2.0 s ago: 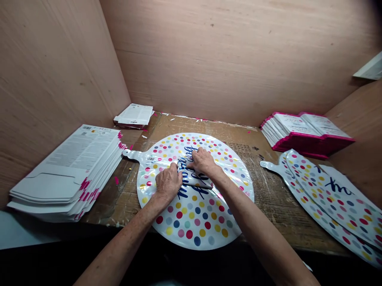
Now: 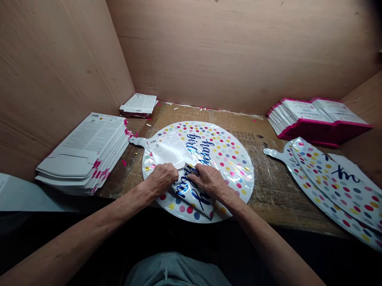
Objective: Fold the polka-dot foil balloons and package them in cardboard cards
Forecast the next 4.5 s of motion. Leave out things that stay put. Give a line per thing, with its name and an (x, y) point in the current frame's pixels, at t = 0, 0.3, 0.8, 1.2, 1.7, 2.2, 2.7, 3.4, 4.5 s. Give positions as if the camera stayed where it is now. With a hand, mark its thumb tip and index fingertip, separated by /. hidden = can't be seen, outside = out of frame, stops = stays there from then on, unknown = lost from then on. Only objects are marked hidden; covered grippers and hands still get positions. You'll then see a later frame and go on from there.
polka-dot foil balloon: (195, 193) (196, 188) (192, 177) (198, 189) hidden hidden hidden hidden hidden
white cardboard card sleeve: (171, 153) (172, 145) (179, 139) (174, 150) (183, 154) (194, 163) (214, 185) (220, 188) (219, 179)
left hand: (173, 174)/(171, 177) (173, 166)/(173, 170) (180, 162)/(175, 160) (159, 159)/(191, 152) (172, 161)/(196, 159) (183, 164)/(192, 180) (210, 182)/(214, 175) (216, 185)/(219, 177) (212, 189)/(203, 183)
right hand: (189, 177)/(195, 175) (192, 170)/(200, 164) (196, 164)/(203, 156) (206, 198)/(197, 183) unknown

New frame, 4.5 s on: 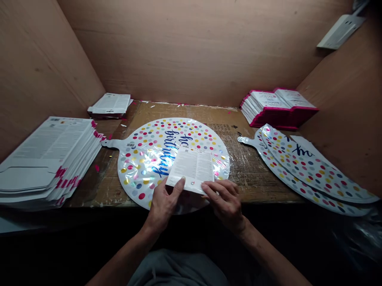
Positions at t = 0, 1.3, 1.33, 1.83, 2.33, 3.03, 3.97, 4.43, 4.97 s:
white cardboard card sleeve: (192, 170) (108, 103) stops
polka-dot foil balloon: (170, 159) (170, 159) (170, 159) (175, 159) (178, 165) (178, 167) (178, 166) (177, 168) (175, 163)

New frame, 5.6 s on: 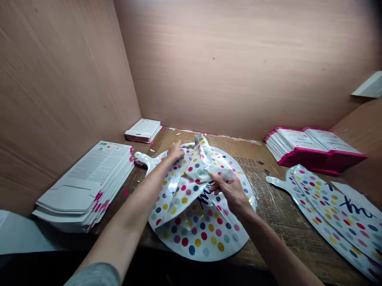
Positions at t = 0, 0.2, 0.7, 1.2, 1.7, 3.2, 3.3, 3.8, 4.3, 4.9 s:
polka-dot foil balloon: (194, 187) (196, 190) (197, 192) (199, 198) (206, 197) (229, 202) (226, 201) (211, 203) (218, 173) (221, 174)
left hand: (183, 153)/(184, 145) (185, 172)/(182, 178) unknown
right hand: (208, 173)/(210, 183) (227, 181)/(227, 189) (208, 154)/(203, 147) (222, 142)/(218, 141) (219, 155)/(215, 149) (202, 252)/(194, 230) (222, 234)/(219, 210) (259, 219)/(248, 203) (241, 178)/(243, 189) (240, 177)/(242, 183)

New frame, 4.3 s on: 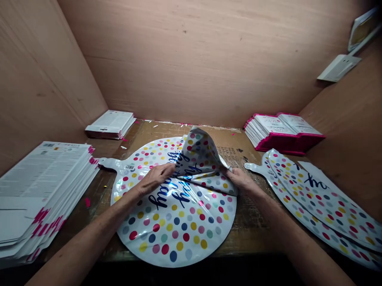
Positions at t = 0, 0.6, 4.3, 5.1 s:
polka-dot foil balloon: (197, 167) (201, 168) (203, 164) (269, 176)
left hand: (175, 167)/(177, 171) (189, 167)/(188, 156) (171, 166)/(174, 171) (185, 162)/(185, 157)
right hand: (220, 170)/(223, 180) (220, 168)/(222, 173) (228, 190)/(226, 176) (300, 190)/(286, 185)

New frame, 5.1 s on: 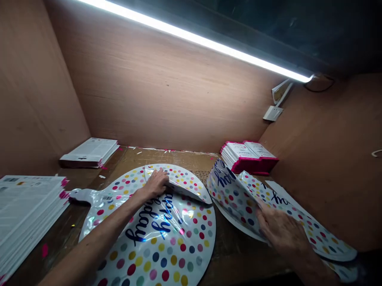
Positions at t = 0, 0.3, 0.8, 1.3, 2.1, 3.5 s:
polka-dot foil balloon: (240, 199) (245, 187) (181, 221) (153, 254) (160, 218) (166, 225)
left hand: (168, 190)/(169, 184) (185, 165)/(185, 160) (172, 215)/(166, 221) (119, 263)/(141, 242) (136, 224)/(129, 222) (147, 219)/(137, 209)
right hand: (262, 209)/(253, 206) (275, 205)/(268, 196) (159, 285)/(169, 225) (176, 254)/(161, 245) (145, 238)/(143, 222) (161, 212)/(160, 211)

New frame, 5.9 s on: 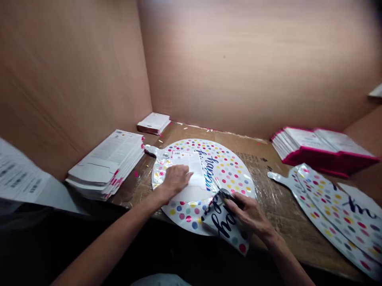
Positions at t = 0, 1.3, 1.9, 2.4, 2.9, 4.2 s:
polka-dot foil balloon: (227, 221) (205, 189) (205, 199) hidden hidden hidden
white cardboard card sleeve: (188, 173) (197, 152) (193, 160) (197, 171) (214, 198) (222, 207)
left hand: (190, 176)/(188, 175) (200, 177)/(191, 168) (179, 168)/(207, 169) (185, 170)/(211, 179) (211, 193)/(214, 187) (215, 222)/(219, 200)
right hand: (223, 199)/(231, 207) (214, 172)/(213, 172) (213, 209)/(203, 196) (196, 206)/(192, 189) (223, 221)/(215, 216) (224, 239)/(219, 229)

